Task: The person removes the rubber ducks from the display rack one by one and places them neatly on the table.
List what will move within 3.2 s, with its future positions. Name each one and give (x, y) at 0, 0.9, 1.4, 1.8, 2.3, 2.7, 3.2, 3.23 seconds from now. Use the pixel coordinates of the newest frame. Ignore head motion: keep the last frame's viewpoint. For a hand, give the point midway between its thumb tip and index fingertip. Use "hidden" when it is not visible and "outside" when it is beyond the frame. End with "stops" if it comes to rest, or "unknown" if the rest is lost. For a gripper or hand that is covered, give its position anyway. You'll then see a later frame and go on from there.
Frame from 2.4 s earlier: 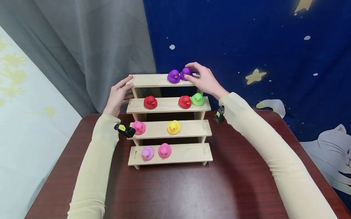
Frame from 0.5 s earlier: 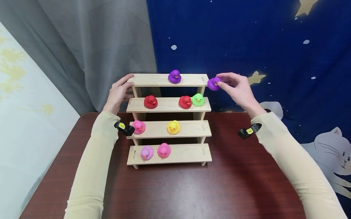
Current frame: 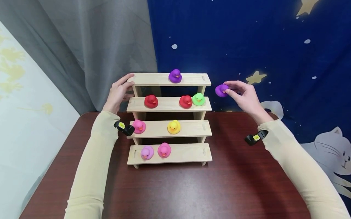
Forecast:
purple rubber duck: (222, 91) (219, 115) (218, 126) stops
right hand: (221, 86) (217, 113) (216, 123) (217, 126) (219, 117) (215, 100) (199, 80) (199, 80)

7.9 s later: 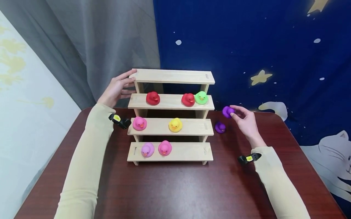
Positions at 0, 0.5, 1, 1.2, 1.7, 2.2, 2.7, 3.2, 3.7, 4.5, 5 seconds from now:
purple rubber duck: (228, 112) (228, 118) (230, 125) stops
left hand: (130, 72) (130, 72) (130, 73) (130, 73) (128, 73) (124, 79) (124, 89) (130, 97) stops
right hand: (227, 110) (226, 116) (229, 123) (229, 125) (231, 122) (232, 114) (224, 107) (212, 99) (203, 95) (200, 94) (207, 93)

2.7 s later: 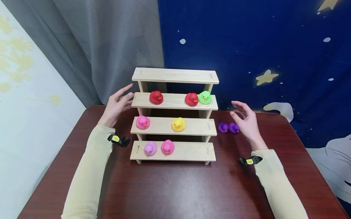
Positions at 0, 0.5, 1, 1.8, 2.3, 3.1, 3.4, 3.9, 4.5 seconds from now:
green rubber duck: (205, 98) (205, 98) (205, 98) (205, 98) (211, 97) (223, 100) (229, 103) (235, 108) (242, 116)
left hand: (127, 89) (133, 97) stops
right hand: (228, 107) (216, 99) (207, 95) (203, 94) (210, 94) (223, 96) (228, 99) (236, 104) (242, 113)

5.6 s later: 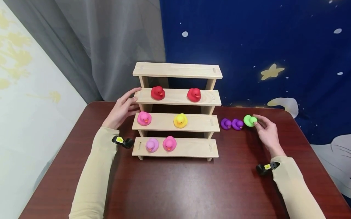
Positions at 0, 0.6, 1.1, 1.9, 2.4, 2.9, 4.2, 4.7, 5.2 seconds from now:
red rubber duck: (194, 95) (194, 95) (194, 95) (194, 95) (194, 95) (194, 95) (194, 95) (195, 96) (206, 96)
right hand: (250, 118) (248, 121) (248, 122) (250, 115) (238, 109) (225, 103) (193, 90) (192, 92) (203, 93)

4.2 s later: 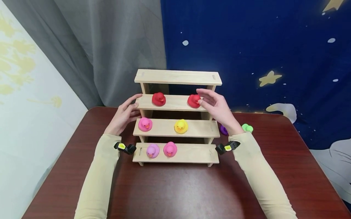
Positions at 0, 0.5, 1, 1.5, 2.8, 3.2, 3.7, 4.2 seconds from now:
red rubber duck: (194, 101) (195, 101) (205, 102) (215, 104) (244, 113) (248, 118) (248, 125) (249, 131)
right hand: (193, 95) (192, 98) (203, 98) (213, 101) (242, 110) (247, 115) (248, 123) (248, 130)

